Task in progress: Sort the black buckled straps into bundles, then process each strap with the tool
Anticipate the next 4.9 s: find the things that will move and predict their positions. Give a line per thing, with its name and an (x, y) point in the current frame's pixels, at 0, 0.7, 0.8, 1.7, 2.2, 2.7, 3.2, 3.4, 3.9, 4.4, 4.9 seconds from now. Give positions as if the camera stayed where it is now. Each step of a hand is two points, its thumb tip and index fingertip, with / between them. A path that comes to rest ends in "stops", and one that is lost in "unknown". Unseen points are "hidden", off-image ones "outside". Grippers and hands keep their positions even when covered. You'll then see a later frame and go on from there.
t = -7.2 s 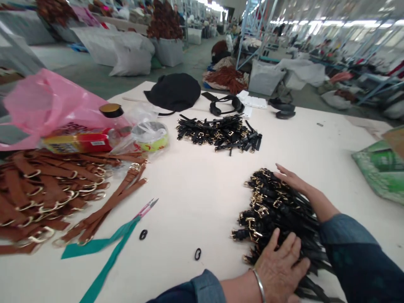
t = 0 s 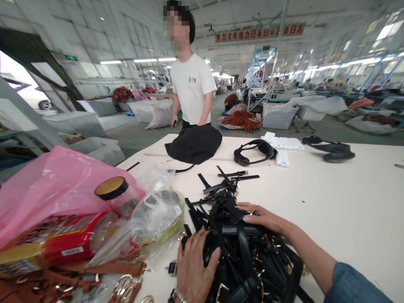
loose pile of black buckled straps: (240, 252) (245, 249) (245, 248) (244, 286) (268, 293) stops
left hand: (216, 249)/(210, 233) (215, 251)/(209, 233) (215, 251)/(209, 234) (191, 292)/(197, 277) outside outside outside outside (187, 250)/(183, 243) (195, 253)/(194, 246) (191, 291)/(193, 277)
right hand: (246, 216)/(238, 209) (249, 187)/(244, 181) (255, 190)/(252, 187) outside outside outside outside outside outside outside outside

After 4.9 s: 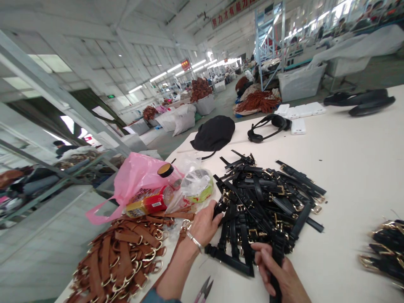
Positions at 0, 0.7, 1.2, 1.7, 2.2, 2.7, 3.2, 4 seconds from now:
small bundle of black buckled straps: (277, 268) (285, 271) (283, 272) (277, 275) (274, 270) (277, 274) stops
left hand: (222, 218)/(223, 212) (242, 221)/(236, 213) (234, 213)/(233, 224) (251, 255)/(262, 258) (244, 242)/(242, 224) (225, 252)/(225, 246) (211, 241)/(205, 228) (221, 230)/(222, 226)
right hand: (263, 250)/(254, 247) (277, 252)/(266, 252) (272, 250)/(264, 257) (266, 251)/(262, 254) (266, 250)/(262, 244) (265, 254)/(263, 252) (267, 253)/(266, 255) (268, 252)/(266, 251)

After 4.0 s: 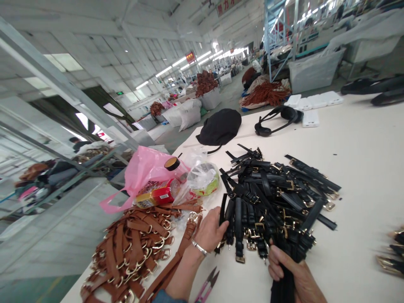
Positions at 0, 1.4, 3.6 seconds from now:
small bundle of black buckled straps: (286, 269) (285, 268) (275, 272)
left hand: (226, 222)/(227, 218) (224, 227)/(225, 222) outside
right hand: (274, 246)/(272, 245) (274, 256)/(271, 242) (273, 272)/(270, 268)

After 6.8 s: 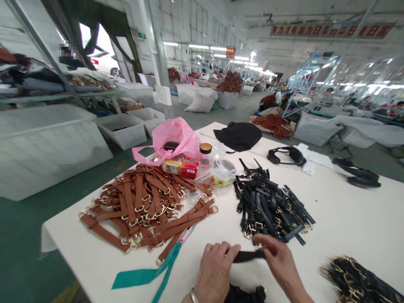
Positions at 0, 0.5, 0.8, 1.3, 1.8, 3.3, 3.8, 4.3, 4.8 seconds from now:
small bundle of black buckled straps: (243, 295) (241, 282) (241, 278) (239, 279) (243, 288) stops
left hand: (234, 261)/(241, 251) (230, 286)/(236, 267) (229, 267)/(238, 257) (232, 267)/(239, 259) (236, 255)/(248, 243) (237, 281)/(241, 279) (232, 286)/(244, 263) (248, 251)/(248, 236) (243, 261)/(250, 258)
right hand: (260, 248)/(252, 235) (256, 201)/(256, 200) (264, 209)/(262, 208) (258, 213)/(262, 221) (266, 257)/(267, 266) (261, 238)/(261, 238) (251, 228)/(253, 218) (242, 255)/(238, 244) (259, 289)/(248, 267)

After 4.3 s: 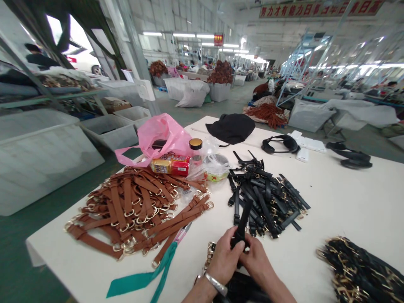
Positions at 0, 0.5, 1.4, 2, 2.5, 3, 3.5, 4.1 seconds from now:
small bundle of black buckled straps: (240, 284) (240, 284) (240, 284) (245, 266) (261, 264) (261, 264) (257, 258) (257, 262)
left hand: (243, 245)/(243, 230) (239, 256)/(246, 252) (238, 218)/(239, 205) (223, 255)/(235, 243) (248, 235)/(249, 227) (258, 230)/(253, 216) (236, 236)/(246, 223) (264, 225)/(258, 209)
right hand: (238, 250)/(233, 239) (257, 281)/(244, 260) (272, 242)/(266, 237) (264, 245)/(262, 232) (265, 244)/(263, 231) (266, 240)/(263, 230) (266, 247)/(260, 244) (255, 260)/(253, 257)

